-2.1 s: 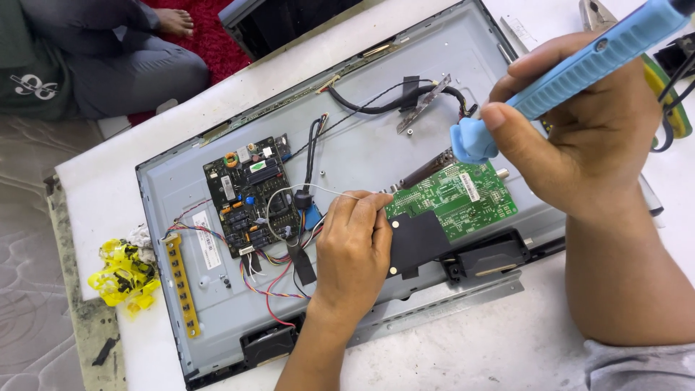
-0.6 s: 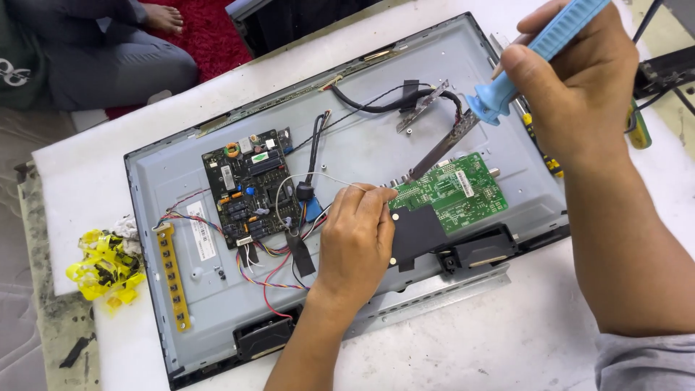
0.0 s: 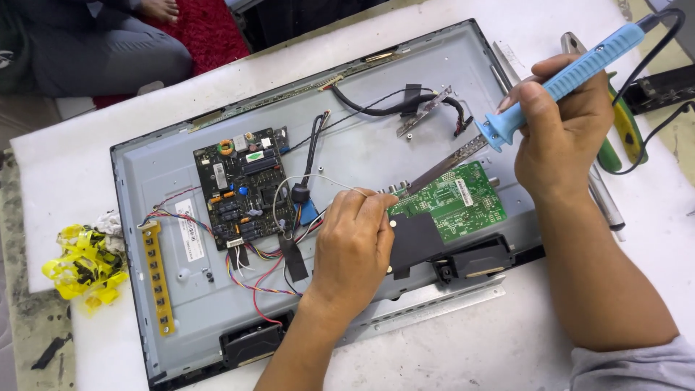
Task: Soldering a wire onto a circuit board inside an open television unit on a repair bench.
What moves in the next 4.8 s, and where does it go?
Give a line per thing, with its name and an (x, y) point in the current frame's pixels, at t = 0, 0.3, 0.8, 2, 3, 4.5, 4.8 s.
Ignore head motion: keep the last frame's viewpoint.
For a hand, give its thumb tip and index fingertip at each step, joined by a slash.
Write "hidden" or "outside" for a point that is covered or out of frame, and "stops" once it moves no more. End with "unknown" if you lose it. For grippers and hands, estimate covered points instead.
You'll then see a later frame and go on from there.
blue soldering iron: (508, 123) (508, 125) (511, 134) (527, 131) (525, 135) stops
left hand: (379, 213)/(393, 202) (379, 215)/(392, 202) (378, 213)/(390, 201) (388, 201)/(397, 194) (393, 207)/(408, 198) (389, 200)/(401, 191) (389, 200)/(402, 191)
right hand: (526, 82)/(539, 74) (530, 84)/(543, 76) (535, 100)/(553, 73) (558, 92)/(576, 72) (555, 97)/(578, 74) (556, 100)/(581, 80) (556, 104)/(580, 81)

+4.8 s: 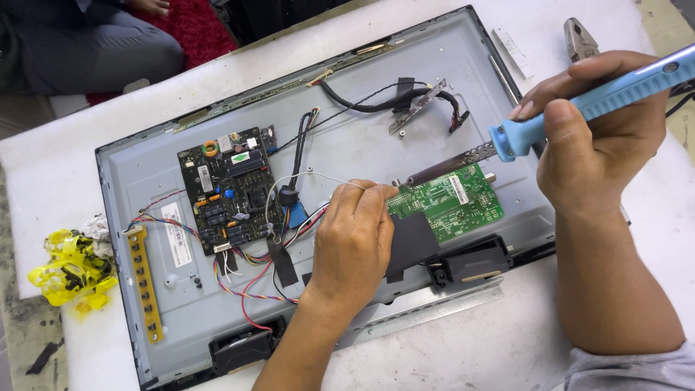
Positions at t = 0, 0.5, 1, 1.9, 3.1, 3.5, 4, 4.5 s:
looped silver solder wire: (296, 175) (298, 176) (297, 177) (307, 178) (303, 184) (307, 186) stops
left hand: (379, 201)/(392, 191) (383, 203)/(396, 193) (385, 203)/(396, 193) (391, 204)/(405, 196) (393, 208)/(404, 200) (398, 211)/(409, 203) (401, 212)/(410, 202) (396, 215)/(412, 206)
right hand: (555, 98)/(582, 71) (549, 93)/(574, 63) (555, 83)/(579, 62) (564, 87)/(589, 62) (564, 87)/(589, 67) (564, 93)/(593, 72) (561, 98)/(590, 77) (548, 82)/(575, 62)

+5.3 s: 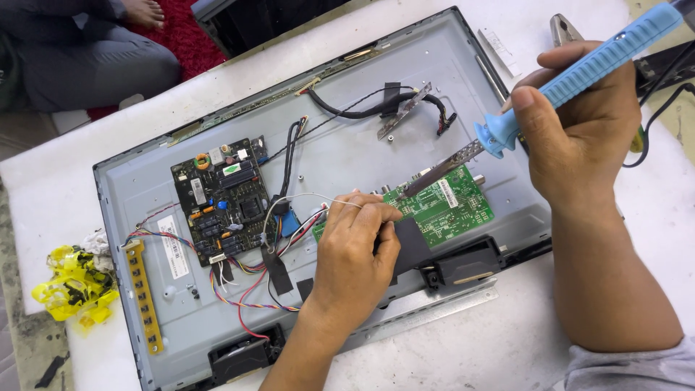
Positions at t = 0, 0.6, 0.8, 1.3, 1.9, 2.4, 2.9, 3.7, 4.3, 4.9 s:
blue soldering iron: (504, 129) (509, 134) (510, 135) (510, 136) (510, 139) (514, 142) (506, 145) (508, 151) stops
looped silver solder wire: (295, 195) (291, 196) (290, 194) (290, 196) (290, 199) (291, 201) (295, 203) (289, 201) (287, 201) (281, 201)
right hand: (519, 87)/(549, 65) (530, 90)/(563, 69) (530, 89)/(564, 69) (531, 93)/(564, 72) (532, 95)/(568, 75) (537, 97)/(573, 76) (526, 102)/(561, 80) (534, 114)/(567, 86) (531, 123)/(567, 95) (533, 116)/(566, 87)

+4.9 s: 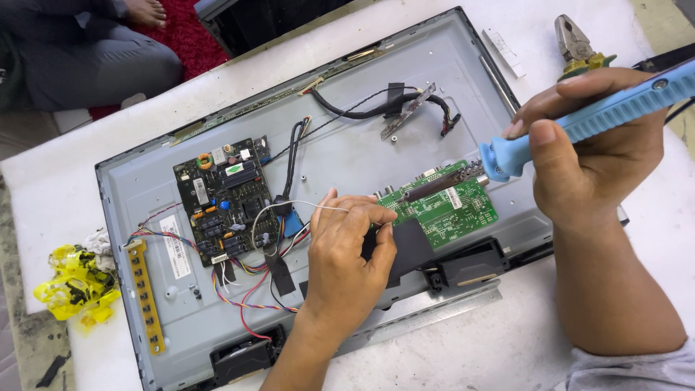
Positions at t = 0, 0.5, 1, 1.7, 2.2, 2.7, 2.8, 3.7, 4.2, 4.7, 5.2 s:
blue soldering iron: (513, 154) (514, 150) (489, 141) (508, 123) (502, 124) (519, 120) (522, 120) (486, 137) (512, 125) (525, 119) (473, 138)
looped silver solder wire: (283, 202) (268, 202) (256, 209) (259, 210) (262, 212) (294, 204) (296, 203) (255, 210) (280, 204) (257, 209) (244, 217)
left hand: (383, 228)/(391, 223) (365, 231)/(370, 221) (357, 237)/(361, 229) (356, 233)/(362, 226) (360, 232)/(366, 224) (390, 224)/(396, 211) (389, 222)/(397, 210) (353, 235)/(358, 219) (378, 229)/(384, 214) (354, 231)/(358, 215) (341, 242)/(346, 226)
right hand: (539, 118)/(572, 89) (542, 111)/(572, 85) (512, 99)/(531, 79) (531, 78)/(542, 62) (524, 79)/(534, 62) (550, 70)/(563, 56) (554, 69)/(568, 54) (511, 91)/(523, 77) (540, 77)/(552, 61) (555, 67)/(569, 53) (489, 97)/(497, 84)

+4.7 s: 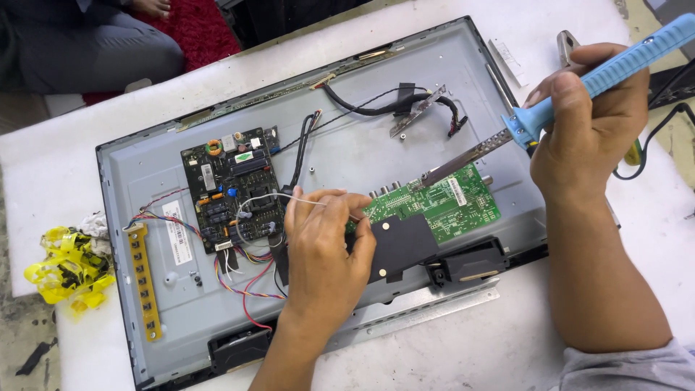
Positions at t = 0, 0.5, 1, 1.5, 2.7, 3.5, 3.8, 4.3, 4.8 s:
blue soldering iron: (532, 122) (481, 139) (486, 140) (489, 138) (482, 143) (486, 143) (484, 147) stops
looped silver solder wire: (268, 195) (255, 203) (261, 201) (262, 200) (256, 201) (258, 201) (256, 200) (263, 199) (241, 212)
left hand: (362, 223)/(368, 207) (350, 233)/(356, 217) (354, 234)/(359, 219) (356, 234)/(363, 220) (349, 233)/(354, 218) (352, 227)/(356, 214) (351, 234)/(355, 221) (358, 235)/(364, 222) (332, 238)/(339, 220)
right hand: (564, 74)/(576, 61) (499, 99)/(508, 87) (503, 102)/(514, 87) (512, 98)/(522, 85) (504, 106)/(514, 91) (511, 105)/(521, 90) (506, 107)/(515, 92) (503, 111)/(512, 97) (511, 110)/(519, 96)

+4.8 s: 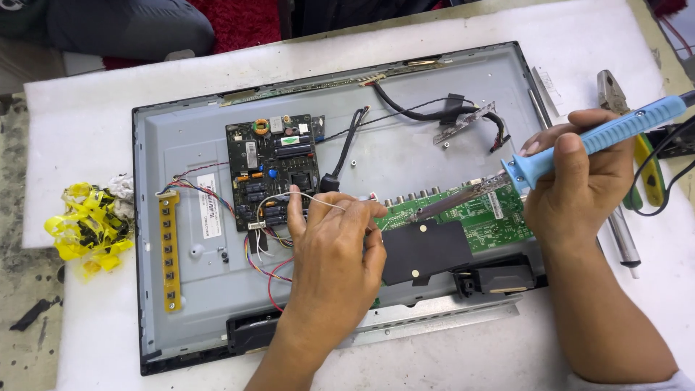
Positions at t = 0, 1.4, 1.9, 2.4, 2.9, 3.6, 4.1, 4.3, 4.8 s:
blue soldering iron: (532, 168) (536, 159) (540, 161) (557, 159) (549, 163) stops
looped silver solder wire: (287, 193) (294, 196) (316, 195) (323, 193) (325, 191) (321, 193) (317, 193) stops
left hand: (372, 232)/(383, 216) (381, 233)/(392, 221) (405, 233)/(418, 218) (408, 231)/(423, 220) (412, 228)/(423, 218) (409, 226)/(420, 216) (407, 228)/(416, 218) (403, 225)/(412, 213) (401, 225)/(411, 215)
right hand: (570, 133)/(577, 121) (569, 119)/(578, 110) (575, 125)/(582, 112) (599, 122)/(608, 109) (588, 129)/(596, 114) (585, 128)/(593, 116) (587, 128)/(595, 115) stops

